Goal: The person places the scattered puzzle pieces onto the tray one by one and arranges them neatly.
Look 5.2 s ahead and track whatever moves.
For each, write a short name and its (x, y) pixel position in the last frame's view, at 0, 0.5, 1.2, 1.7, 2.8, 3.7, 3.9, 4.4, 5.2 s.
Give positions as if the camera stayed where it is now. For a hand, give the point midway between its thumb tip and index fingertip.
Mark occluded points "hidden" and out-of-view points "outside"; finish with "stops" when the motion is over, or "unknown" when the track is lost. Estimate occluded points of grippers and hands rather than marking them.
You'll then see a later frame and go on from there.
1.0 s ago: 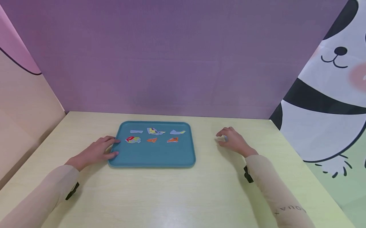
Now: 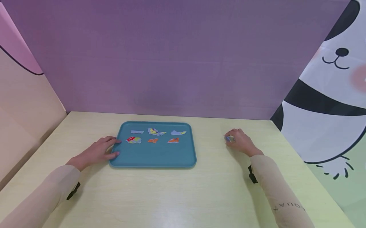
light blue triangular puzzle piece: (228, 138) (227, 138) (228, 139) (227, 140) (227, 141) (225, 142) (224, 141) (214, 141) (194, 143)
right hand: (231, 139) (231, 140) (232, 140) (232, 140) (231, 141) (229, 142) (227, 141) (219, 140) (200, 143)

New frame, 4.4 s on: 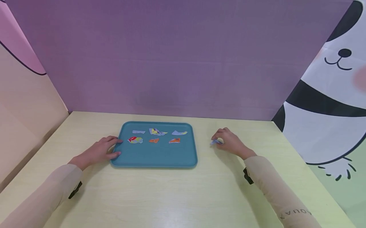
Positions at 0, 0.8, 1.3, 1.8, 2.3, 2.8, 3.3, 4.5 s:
light blue triangular puzzle piece: (216, 142) (195, 144) (181, 146) (164, 152) (150, 152) (140, 149) (135, 149) (131, 151)
right hand: (220, 141) (201, 143) (188, 146) (172, 150) (158, 152) (149, 149) (144, 149) (140, 151)

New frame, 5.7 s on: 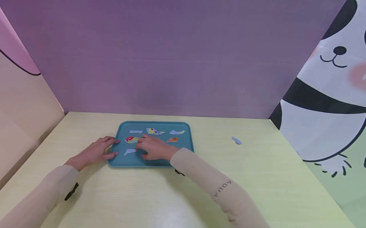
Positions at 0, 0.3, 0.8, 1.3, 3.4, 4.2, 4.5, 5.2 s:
right hand: (148, 152) (154, 153) (168, 155) (185, 154) (239, 139) stops

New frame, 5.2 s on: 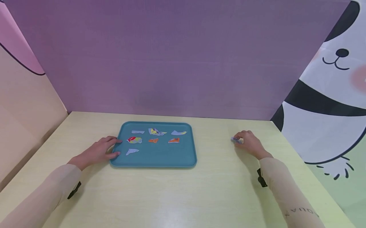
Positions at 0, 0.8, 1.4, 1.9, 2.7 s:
light blue oblong puzzle piece: (236, 141) (216, 143) (203, 145) (190, 146) hidden
right hand: (240, 140) (221, 143) (208, 145) (197, 147) unknown

